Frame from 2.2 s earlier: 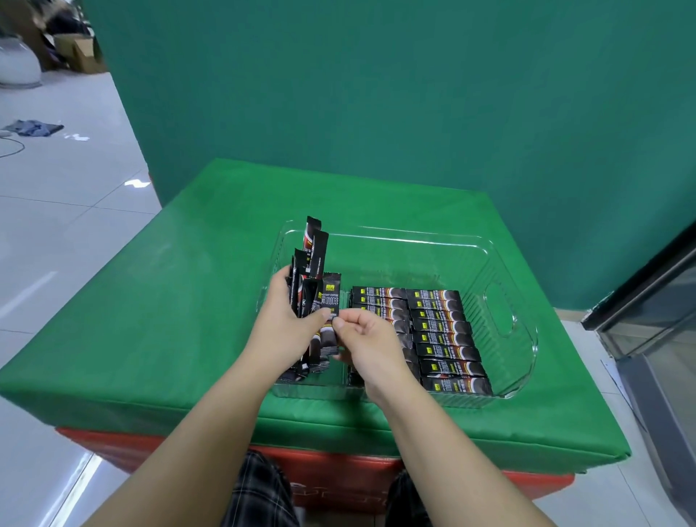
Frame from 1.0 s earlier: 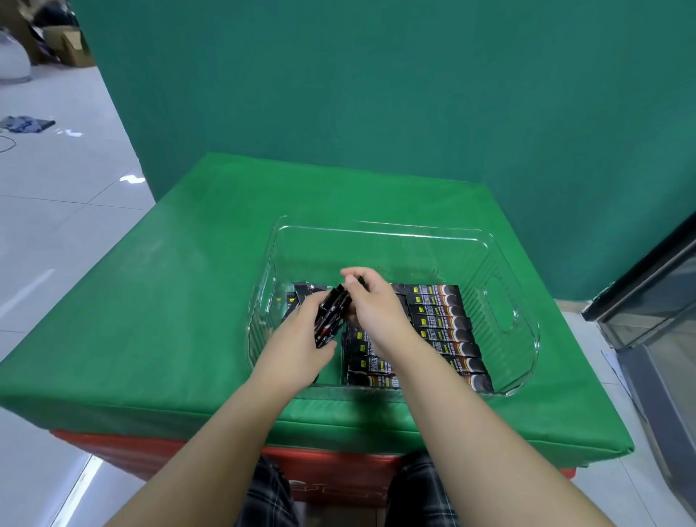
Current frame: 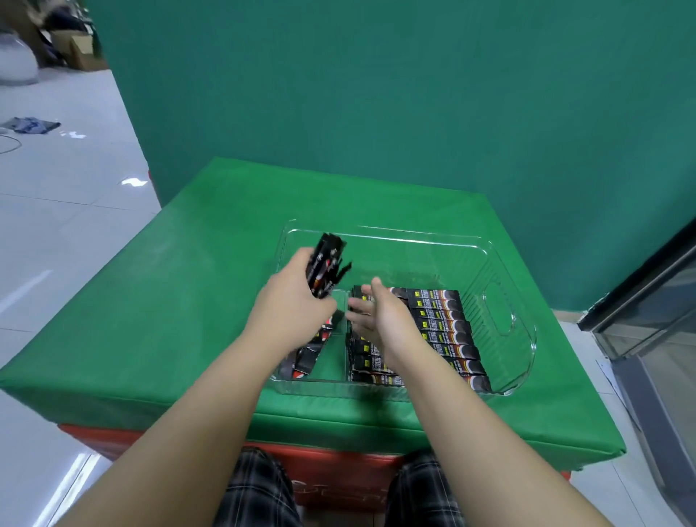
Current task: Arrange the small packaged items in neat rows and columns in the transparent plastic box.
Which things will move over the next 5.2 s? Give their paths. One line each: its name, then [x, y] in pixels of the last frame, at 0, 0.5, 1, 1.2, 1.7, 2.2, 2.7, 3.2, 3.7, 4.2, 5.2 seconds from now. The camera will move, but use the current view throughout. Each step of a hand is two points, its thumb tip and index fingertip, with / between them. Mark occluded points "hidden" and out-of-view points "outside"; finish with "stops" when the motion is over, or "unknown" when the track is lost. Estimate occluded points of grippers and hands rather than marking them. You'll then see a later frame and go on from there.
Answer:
large bundle of black coffee sachets: [321, 277] [256, 290] [254, 289] [255, 290] [254, 288] [262, 239] [313, 274] [323, 299] [316, 295] [328, 309] [323, 298]
small bunch of black coffee sachets: hidden [310, 309] [303, 307] [306, 310] [321, 291] [354, 265] [351, 291] [338, 305] [345, 318] [359, 298] [352, 300]
left hand: [328, 295]/[330, 259] [262, 296]/[264, 272] [267, 299]/[269, 281] [267, 300]/[268, 280] [263, 298]/[267, 275] [268, 259]/[269, 232] [336, 289]/[324, 270] [352, 299]/[334, 289] [337, 297]/[330, 286] [354, 316]/[347, 297] [348, 306]/[339, 292]
right hand: [371, 279]/[358, 286] [301, 316]/[330, 300] [292, 304]/[301, 308] [309, 303]/[314, 270] [310, 284]/[320, 284] [344, 261]/[340, 263] [347, 289]/[337, 293] [335, 314]/[315, 304] [343, 318]/[342, 307] [353, 296]/[357, 291] [347, 304]/[359, 326]

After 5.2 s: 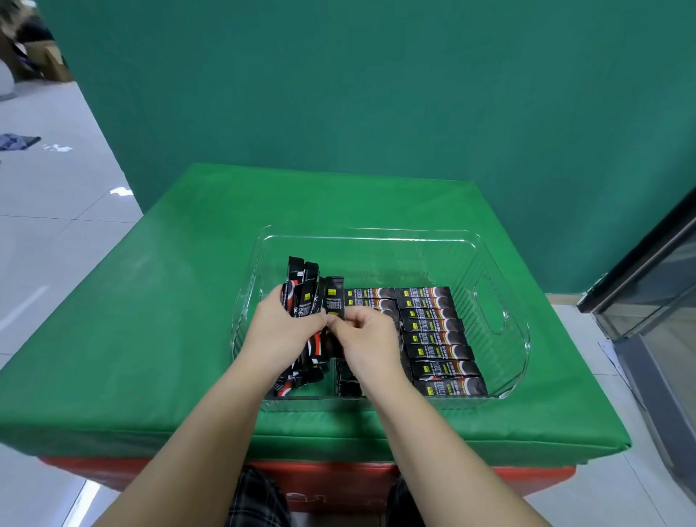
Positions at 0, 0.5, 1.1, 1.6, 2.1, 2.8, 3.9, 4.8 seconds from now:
large bundle of black coffee sachets: [301, 310] [303, 310] [240, 290] [179, 338] [194, 351] [202, 348] stops
handful of black coffee sachets: [299, 377] [299, 377] [299, 377] [299, 377] [281, 359] [283, 345] [322, 298] [335, 290]
left hand: [328, 316]/[318, 302] [324, 313]/[315, 295] [274, 288]/[253, 265] [191, 344]/[187, 313] [212, 347]/[203, 322] stops
right hand: [328, 313]/[341, 337] [320, 321]/[316, 336] [268, 304]/[251, 292] [305, 337]/[293, 335] [264, 358]/[301, 320] [269, 337]/[285, 336] [303, 300]/[314, 299] [311, 277]/[331, 282]

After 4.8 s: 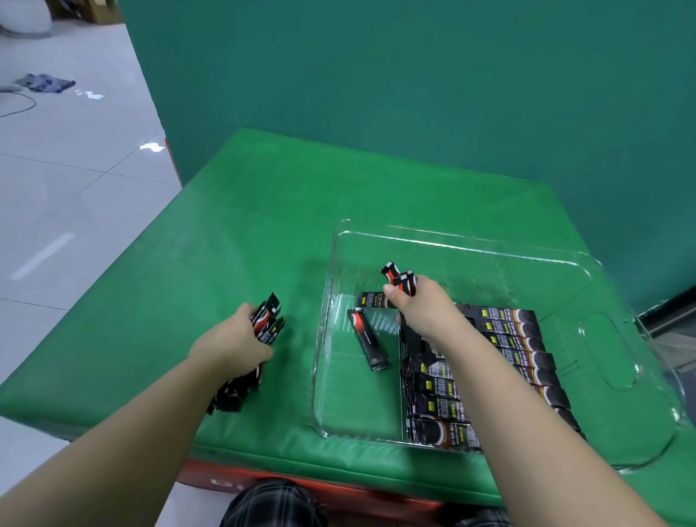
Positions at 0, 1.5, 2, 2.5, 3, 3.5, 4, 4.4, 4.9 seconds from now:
handful of black coffee sachets: [405, 299] [363, 328] [358, 318] [354, 310] [356, 306] [369, 322] [391, 317] [395, 313] [412, 303]
black sachet with yellow label: [377, 300] [359, 309] hidden hidden hidden [366, 304] stops
black sachet with red mark: [368, 338] hidden hidden [347, 315] [347, 314] [358, 317] stops
left hand: [263, 349]/[252, 311] [265, 348]/[254, 311] [276, 344]/[254, 305] stops
right hand: [385, 283]/[402, 290] [354, 346]/[379, 343] unknown

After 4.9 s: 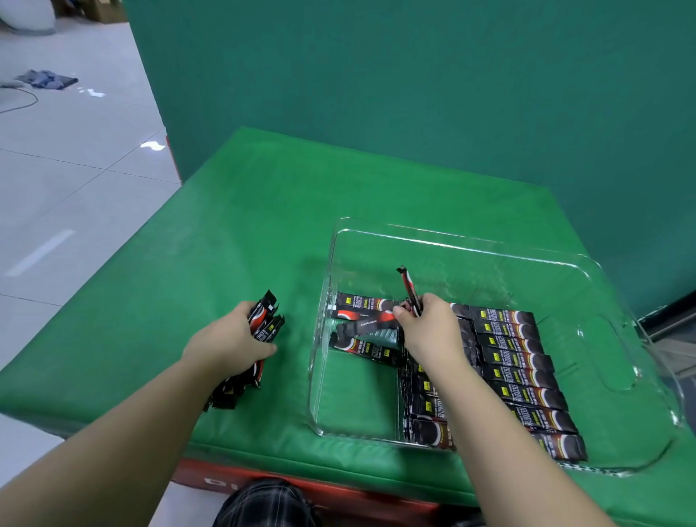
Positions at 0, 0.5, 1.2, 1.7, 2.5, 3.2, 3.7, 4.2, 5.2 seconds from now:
handful of black coffee sachets: [411, 302] [400, 299] [358, 329] [356, 331] [388, 298] [400, 344] [379, 355] hidden hidden
black sachet with yellow label: [364, 349] [364, 349] [347, 343] [348, 343] [357, 344] stops
black sachet with red mark: hidden hidden hidden hidden hidden hidden [377, 359] [349, 366] [349, 366]
black sachet with red mark: hidden hidden hidden hidden hidden hidden [367, 366] [348, 394] [342, 388]
right hand: [396, 303]/[405, 313] [392, 300]/[398, 307] [348, 350]/[361, 331] [360, 355]/[362, 334] [375, 292]/[374, 317] [382, 313]/[396, 328] [394, 316]/[403, 325] [362, 349]/[365, 353] [354, 397]/[357, 370]

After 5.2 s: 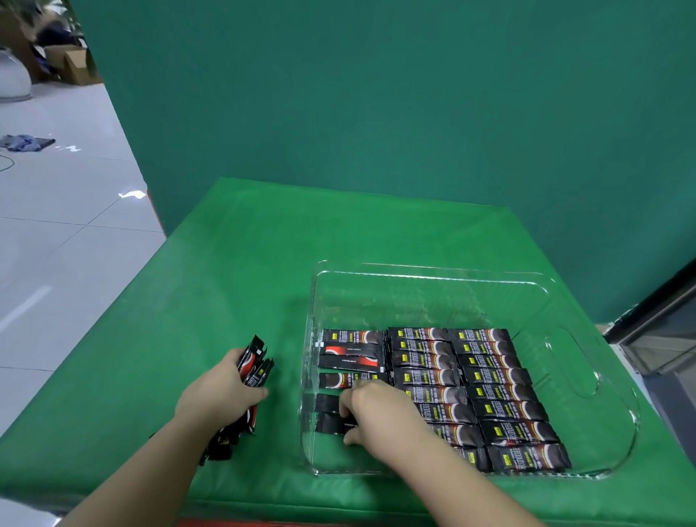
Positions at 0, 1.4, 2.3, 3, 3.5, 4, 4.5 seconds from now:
large bundle of black coffee sachets: [239, 397] [239, 397] [239, 397] [240, 397] [239, 396] [221, 396] [242, 350]
left hand: [265, 389]/[246, 353] [265, 389]/[247, 355] [265, 389]/[245, 355] [264, 389]/[245, 355] [265, 390]/[244, 354] [253, 389]/[236, 372] [287, 343]/[274, 309]
right hand: [347, 431]/[347, 404] [358, 362]/[343, 352] [336, 385]/[337, 368] [336, 394]/[341, 372] [333, 412]/[341, 391] [343, 389]/[343, 388] [303, 347]/[315, 285]

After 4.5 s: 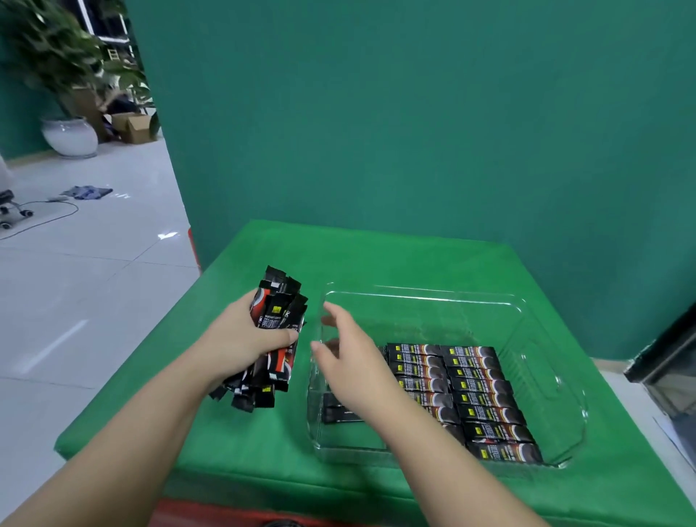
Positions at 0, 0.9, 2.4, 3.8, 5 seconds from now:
large bundle of black coffee sachets: [266, 339] [302, 342] [256, 395] stops
black sachet with yellow label: hidden [331, 364] [350, 449] stops
left hand: [298, 336]/[290, 311] [327, 348]/[327, 321] [273, 398]/[268, 345] stops
right hand: [310, 339]/[320, 296] [328, 328]/[318, 335] [355, 418]/[344, 423] [346, 396]/[351, 389] [347, 410]/[351, 400]

